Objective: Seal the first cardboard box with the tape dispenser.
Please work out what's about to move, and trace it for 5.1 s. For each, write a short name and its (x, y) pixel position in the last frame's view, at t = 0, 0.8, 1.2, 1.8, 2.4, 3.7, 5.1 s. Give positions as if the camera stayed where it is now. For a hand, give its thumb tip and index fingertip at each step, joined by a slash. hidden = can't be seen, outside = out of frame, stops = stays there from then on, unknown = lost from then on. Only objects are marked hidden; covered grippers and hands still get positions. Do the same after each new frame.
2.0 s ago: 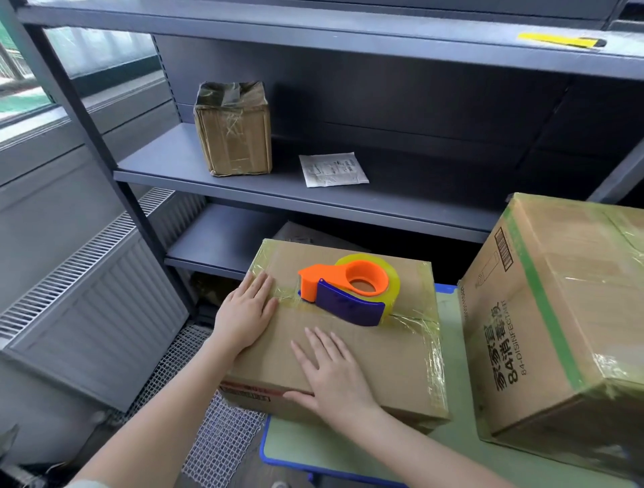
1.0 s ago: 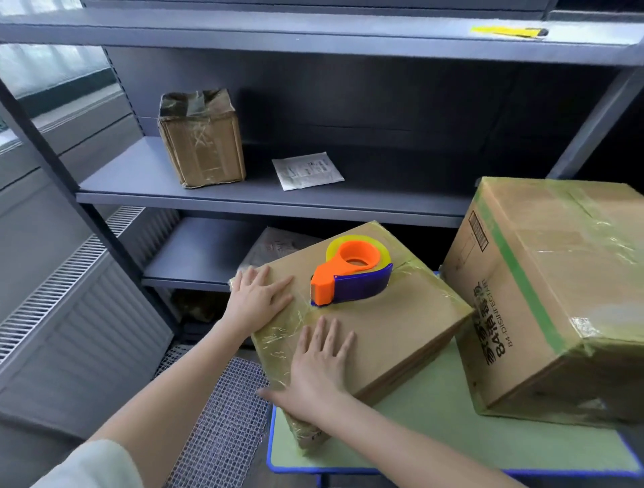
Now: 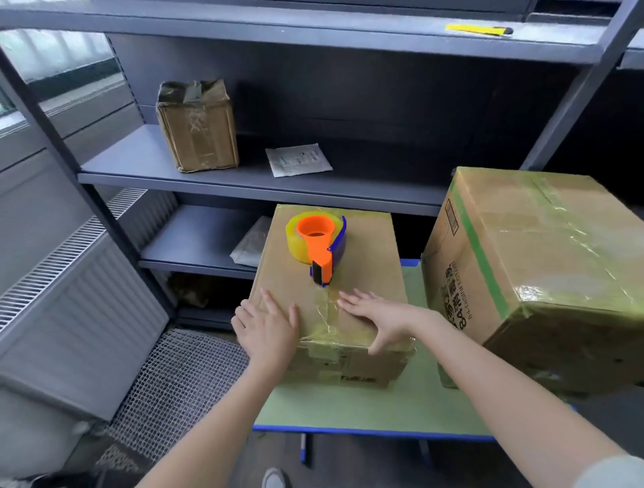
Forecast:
orange and blue tape dispenser: (317, 244) (315, 230) (315, 225) (339, 245) (334, 299) (354, 334) (362, 329)
left hand: (290, 305)/(258, 290) (310, 274)/(315, 266) (297, 245)/(301, 248) (291, 242)/(294, 246) (265, 282)/(260, 297) (230, 319)/(226, 337) (244, 323)/(232, 306)
right hand: (365, 350)/(336, 292) (335, 250)/(315, 228) (331, 242)/(327, 234) (333, 275)/(321, 230) (309, 311)/(305, 274) (330, 335)/(302, 294) (321, 331)/(305, 291)

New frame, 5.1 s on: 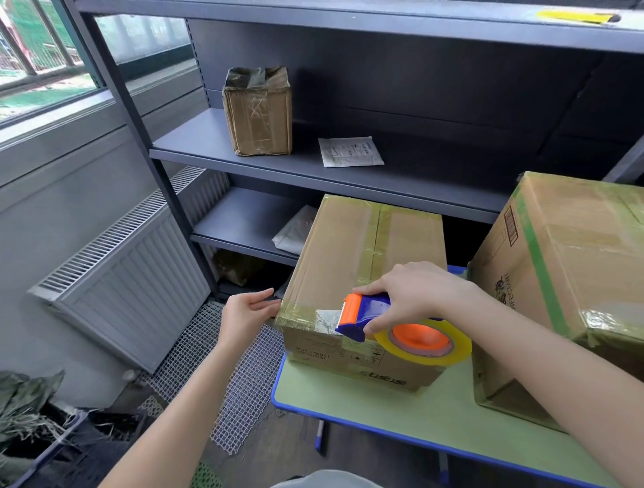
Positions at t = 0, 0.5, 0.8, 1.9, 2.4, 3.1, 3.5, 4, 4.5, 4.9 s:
medium taped cardboard box: (369, 290) (369, 290) (369, 290) (361, 286) (360, 286) (348, 279) stops
orange and blue tape dispenser: (404, 327) (404, 328) (403, 327) (387, 323) (458, 337) (425, 329) (425, 332) (475, 343) (485, 356) (495, 362)
left hand: (281, 304)/(272, 287) (281, 309)/(273, 302) (291, 301)/(294, 308) (300, 309)/(304, 306) (303, 314)/(304, 299) (343, 314)/(334, 300) (336, 314)/(331, 299) (353, 331)/(345, 302) (394, 334)/(389, 317) (378, 328)/(379, 313)
right hand: (357, 324)/(345, 283) (356, 323)/(345, 283) (356, 322)/(344, 283) (346, 318)/(331, 285) (415, 329)/(386, 299) (381, 319)/(362, 290) (388, 322)/(365, 292) (434, 341)/(403, 308) (445, 345)/(414, 314) (452, 356)/(421, 328)

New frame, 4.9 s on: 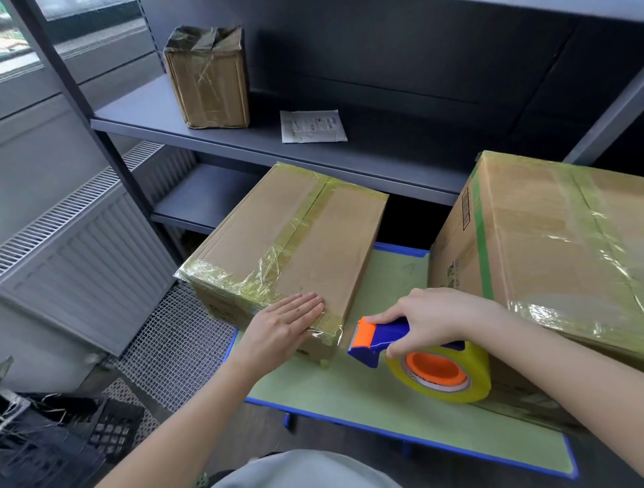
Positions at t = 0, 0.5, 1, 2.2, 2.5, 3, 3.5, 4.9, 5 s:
medium taped cardboard box: (290, 262) (291, 262) (287, 258) (304, 267) stops
orange and blue tape dispenser: (423, 355) (432, 377) (419, 340) (299, 250) stops
left hand: (314, 317)/(320, 301) (313, 343)/(322, 304) (340, 322)/(332, 306) (215, 285)/(206, 303) (219, 290)/(209, 308) (209, 288)/(196, 305) (192, 299)/(202, 292) (356, 326)/(360, 311) (367, 332)/(374, 312)
right hand: (381, 348)/(357, 318) (380, 377)/(380, 357) (376, 306)/(381, 282) (284, 283)/(278, 241) (249, 283)/(230, 265) (233, 310)/(219, 289) (237, 299)/(219, 268) (388, 297)/(367, 265) (402, 302)/(378, 271)

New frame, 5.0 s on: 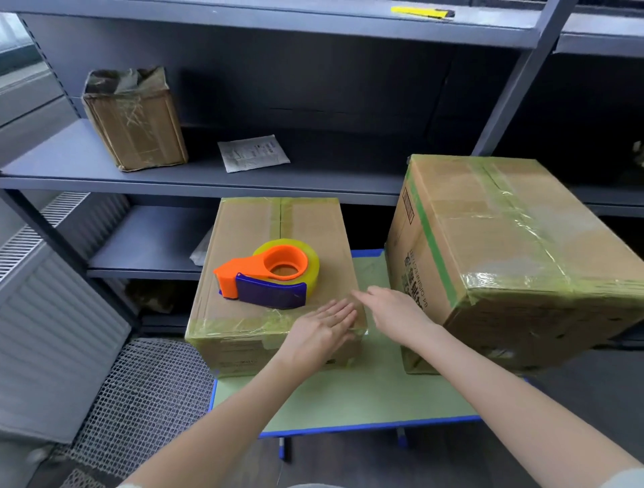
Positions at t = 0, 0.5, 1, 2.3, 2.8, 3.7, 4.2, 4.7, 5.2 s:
medium taped cardboard box: (277, 286) (277, 286) (277, 286) (277, 286) (282, 286) (285, 311) (287, 306) (293, 303) (293, 310)
left hand: (350, 334)/(352, 314) (359, 328)/(358, 315) (360, 340)/(356, 313) (285, 320)/(280, 332) (198, 305)/(189, 335) (223, 291)/(211, 302) (236, 270)/(210, 248) (241, 281)/(202, 265) (234, 309)/(188, 308)
right hand: (375, 298)/(348, 275) (363, 320)/(340, 284) (360, 325)/(345, 286) (309, 318)/(327, 303) (272, 365)/(275, 337) (303, 345)/(336, 310) (296, 349)/(340, 307) (336, 319)/(352, 293) (349, 295)/(350, 276)

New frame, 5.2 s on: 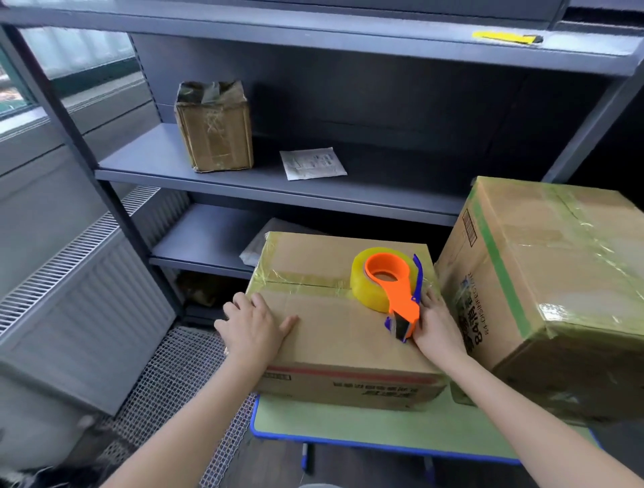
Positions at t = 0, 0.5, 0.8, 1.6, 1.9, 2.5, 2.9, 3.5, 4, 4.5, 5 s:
orange and blue tape dispenser: (389, 288) (389, 288) (389, 288) (389, 288) (389, 288) (389, 288) (389, 288) (370, 231) (386, 247) (375, 260) (391, 298)
left hand: (293, 310)/(251, 303) (279, 283)/(272, 261) (274, 291)/(265, 271) (280, 280)/(257, 265) (282, 279)/(258, 262) (304, 348)/(273, 342) (346, 278)/(336, 250) (358, 255)/(349, 247) (350, 253)/(373, 263) (326, 231)/(330, 258) (314, 261)/(314, 268)
right hand: (405, 310)/(406, 292) (333, 356)/(370, 358) (340, 348)/(374, 341) (298, 375)/(350, 323) (307, 383)/(343, 318) (407, 372)/(387, 305) (415, 291)/(408, 276) (411, 277)/(391, 252) (380, 276)/(370, 223) (368, 278)/(366, 219) (365, 287)/(351, 236)

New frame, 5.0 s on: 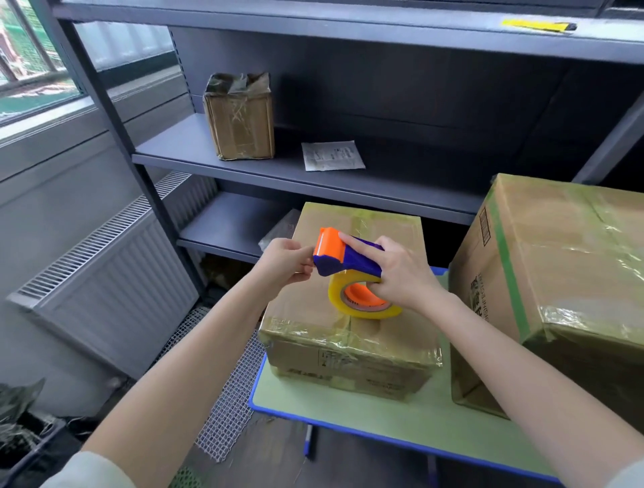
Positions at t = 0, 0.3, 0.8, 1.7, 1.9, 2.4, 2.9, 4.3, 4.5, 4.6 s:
medium taped cardboard box: (354, 300) (354, 300) (354, 300) (354, 300) (354, 300) (354, 300) (354, 300) (341, 295) stops
orange and blue tape dispenser: (356, 274) (332, 310) (275, 393) (316, 347) (320, 346) (320, 349) (323, 346) (394, 351) stops
left hand: (315, 246)/(314, 253) (290, 267)/(291, 288) (262, 306)/(243, 334) (246, 314)/(239, 336) (257, 320)/(248, 344) (264, 320)/(242, 347) (286, 355)/(291, 324) (267, 328)/(277, 313) (307, 346)/(303, 321) (333, 350)/(329, 325)
right hand: (363, 275)/(349, 223) (344, 291)/(320, 241) (315, 339)/(275, 294) (331, 312)/(289, 294) (331, 317)/(292, 297) (327, 316)/(286, 300) (325, 316)/(294, 305) (389, 323)/(344, 302) (383, 323)/(351, 311) (381, 324)/(351, 311)

